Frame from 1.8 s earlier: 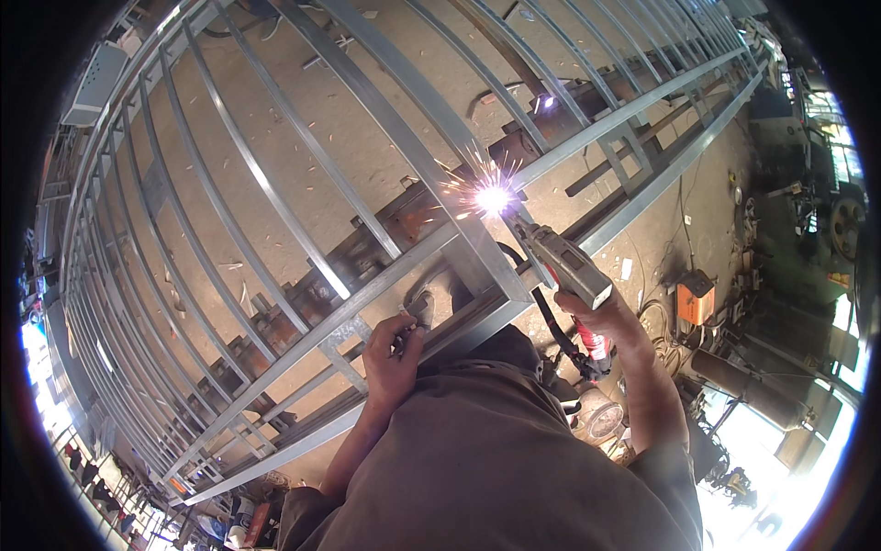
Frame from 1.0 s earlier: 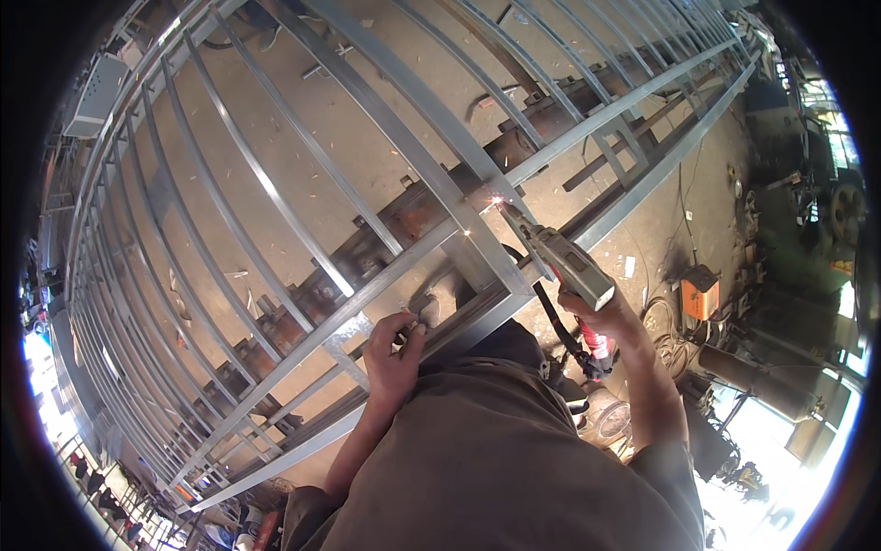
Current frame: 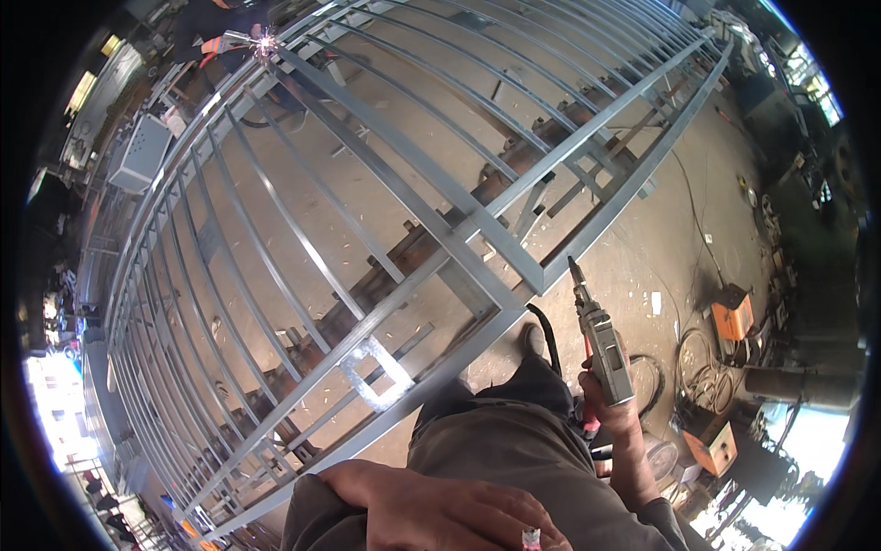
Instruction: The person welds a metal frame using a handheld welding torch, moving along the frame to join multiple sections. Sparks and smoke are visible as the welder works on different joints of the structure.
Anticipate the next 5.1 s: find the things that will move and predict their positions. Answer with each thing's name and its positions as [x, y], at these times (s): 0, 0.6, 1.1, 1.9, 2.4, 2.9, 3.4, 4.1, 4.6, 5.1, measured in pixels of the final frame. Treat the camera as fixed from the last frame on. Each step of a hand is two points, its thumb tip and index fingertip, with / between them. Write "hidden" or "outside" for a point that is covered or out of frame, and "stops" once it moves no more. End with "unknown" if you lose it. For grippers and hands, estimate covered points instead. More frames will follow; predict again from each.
handheld welding torch with red-taped grip: [602, 344] [635, 297] [796, 180] [554, 252] [536, 236] [527, 244] [527, 244] [529, 239] stops
black torch cable with red tape: [552, 344] [604, 308] [632, 358] [536, 509] [497, 477] [449, 462] [442, 456] [467, 468] [473, 474] [478, 486]
left hand: outside [538, 335]/[533, 327] [600, 367]/[593, 333] outside [284, 537]/[252, 507] [254, 504]/[228, 471] [257, 497]/[229, 463] [265, 515]/[233, 480] [286, 523]/[248, 488] [293, 535]/[252, 501]
right hand: [582, 380]/[605, 336] [632, 331]/[633, 279] [790, 247]/[762, 209] [567, 240]/[552, 254] [542, 233]/[534, 247] [537, 236]/[525, 246] [536, 236]/[522, 243] [538, 233]/[524, 243] [539, 232]/[531, 244] [539, 232]/[536, 247]

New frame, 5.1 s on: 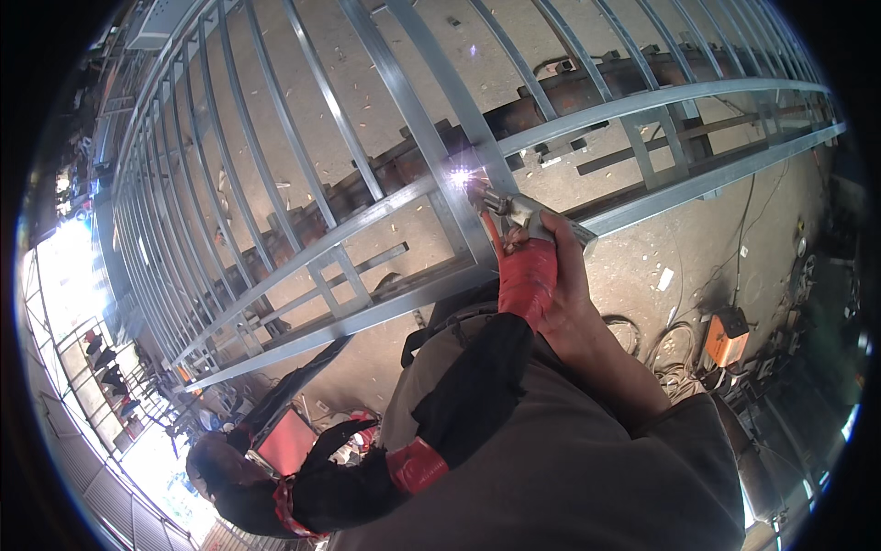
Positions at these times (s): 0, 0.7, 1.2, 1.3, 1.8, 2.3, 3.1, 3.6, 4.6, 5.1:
handheld welding torch with red-taped grip: [530, 220] [588, 151] [531, 152] [512, 154] [337, 186] [456, 185] [456, 198] [453, 198] [450, 192] [428, 213]
black torch cable with red tape: [344, 492] [400, 523] [584, 337] [616, 319] [584, 392] [612, 348] [616, 352] [616, 349] [613, 348] [595, 362]
left hand: [228, 467]/[204, 429] [282, 477]/[260, 437] [501, 350]/[489, 323] [520, 326]/[511, 297] [585, 334]/[576, 325] [593, 337]/[581, 332] [591, 348]/[580, 342] [591, 346]/[578, 341] [586, 347]/[573, 339] [584, 341]/[575, 330]
right hand: [544, 212]/[527, 236] [618, 152]/[584, 153] unknown

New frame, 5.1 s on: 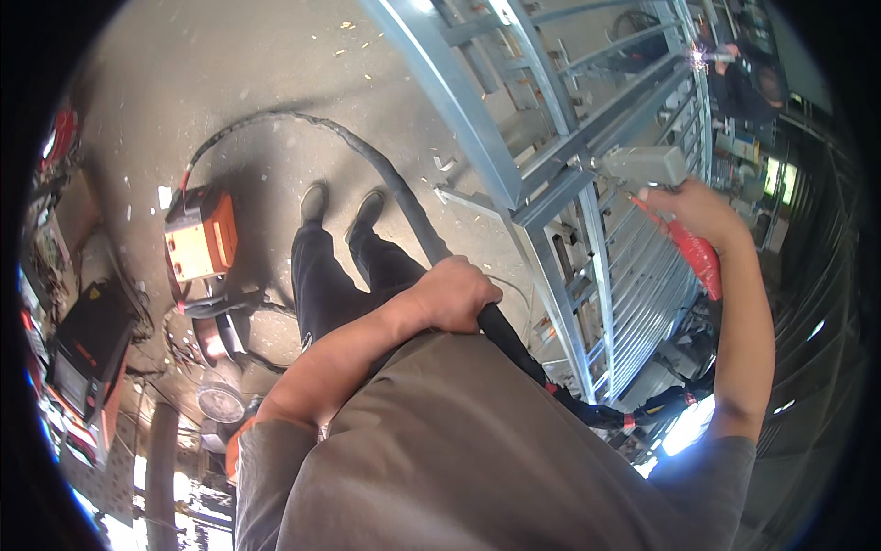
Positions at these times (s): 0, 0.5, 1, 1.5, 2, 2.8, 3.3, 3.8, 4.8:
handheld welding torch with red-taped grip: [644, 168] [621, 257] [553, 274] [551, 275] [555, 275] [554, 279] [551, 284] [550, 290] [565, 300]
black torch cable with red tape: [512, 344] [423, 199] [397, 188] [397, 194] [401, 196] [398, 194] [396, 194] [396, 194] [474, 223]
left hand: [474, 321]/[479, 305] [385, 269]/[395, 267] [322, 270]/[326, 271] [324, 271]/[326, 274] [325, 273]/[329, 275] [328, 275]/[330, 277] [331, 276]/[332, 278] [330, 276]/[334, 279] [403, 336]/[419, 310]
right hand: [641, 197]/[644, 189] [617, 277]/[608, 263] [547, 289]/[536, 278] [543, 288]/[532, 273] [547, 286]/[533, 279] [544, 291]/[533, 279] [539, 296]/[529, 291] [539, 301]/[527, 295] [557, 316]/[543, 313]

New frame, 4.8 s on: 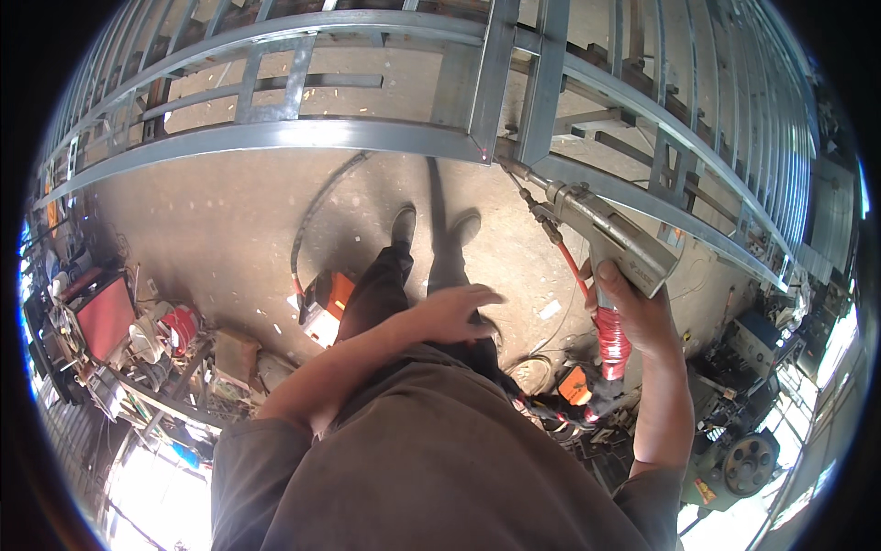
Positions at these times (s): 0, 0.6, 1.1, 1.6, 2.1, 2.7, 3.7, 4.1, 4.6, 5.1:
handheld welding torch with red-taped grip: [608, 234] [598, 228] [602, 222] [601, 222] [603, 227] [605, 237] [524, 266] [522, 266] [528, 269] [604, 289]
black torch cable with red tape: [439, 227] [521, 237] [524, 237] [523, 242] [522, 244] [521, 248] [487, 200] [487, 209] [494, 234] [508, 241]
left hand: [488, 334]/[498, 299] [599, 291]/[594, 274] [607, 283]/[599, 272] [608, 283]/[600, 277] [610, 288]/[602, 287] [611, 300]/[602, 296] [526, 333]/[531, 329] [525, 335]/[533, 330] [528, 340]/[539, 327] [561, 356]/[569, 307]
right hand: [599, 265]/[591, 262] [587, 262]/[578, 243] [591, 251]/[584, 254] [590, 248]/[587, 263] [592, 255]/[588, 266] [592, 273]/[588, 270] [502, 305]/[536, 242] [500, 303]/[536, 238] [505, 306]/[539, 242] [570, 327]/[578, 294]

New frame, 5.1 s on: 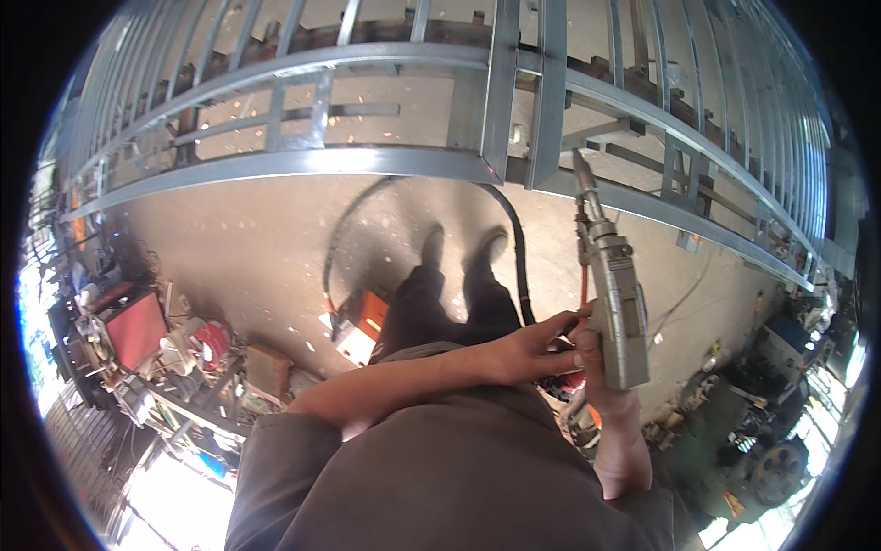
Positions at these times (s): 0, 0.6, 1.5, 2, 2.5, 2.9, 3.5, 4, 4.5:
handheld welding torch with red-taped grip: [614, 296] [616, 310] [520, 274] [502, 255] [494, 238] [495, 241] [489, 250] [483, 256] [478, 262]
black torch cable with red tape: [520, 255] [550, 254] [477, 245] [483, 233] [504, 203] [493, 207] [486, 211] [481, 215] [474, 218]
left hand: [576, 364]/[586, 317] [557, 356]/[561, 351] [460, 302]/[459, 312] [429, 289]/[440, 291] [412, 290]/[427, 300] [413, 290]/[426, 303] [414, 287]/[424, 309] [413, 290]/[420, 315] [409, 294]/[420, 316]
right hand: [581, 334]/[590, 303] [576, 321]/[583, 309] [489, 263]/[490, 265] [464, 245]/[515, 253] [457, 228]/[512, 245] [453, 227]/[514, 241] [445, 235]/[510, 248] [437, 243]/[501, 252] [437, 250]/[485, 256]

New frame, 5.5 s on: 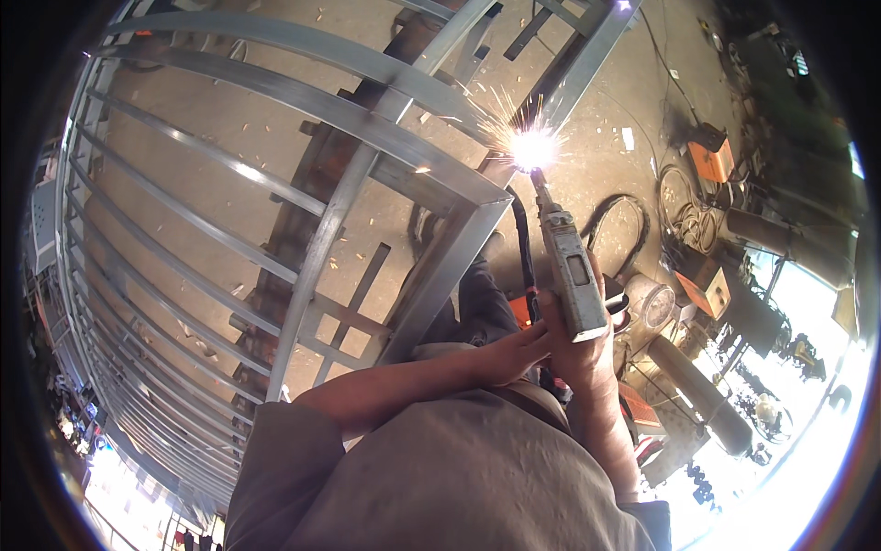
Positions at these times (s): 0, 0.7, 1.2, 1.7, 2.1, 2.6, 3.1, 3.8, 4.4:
handheld welding torch with red-taped grip: [570, 270] [571, 280] [571, 286] [620, 313] [730, 332] [766, 217] [638, 66] [537, 43] [542, 50]
black torch cable with red tape: [524, 248] [526, 251] [531, 256] [558, 265] [604, 282] [684, 212] [662, 167] [601, 127] [599, 129]
left hand: [560, 333]/[577, 324] [557, 340]/[572, 332] [556, 345]/[570, 336] [582, 364]/[584, 331] outside [775, 469]/[793, 447] [413, 279]/[396, 277] [396, 288]/[379, 291] [398, 287]/[386, 286]
right hand: [545, 300]/[584, 253] [543, 308]/[577, 262] [542, 312]/[579, 267] [581, 344]/[606, 308] [704, 359]/[694, 310] [754, 249]/[732, 209] [651, 91]/[634, 94] [551, 58]/[546, 77] [555, 69]/[545, 81]

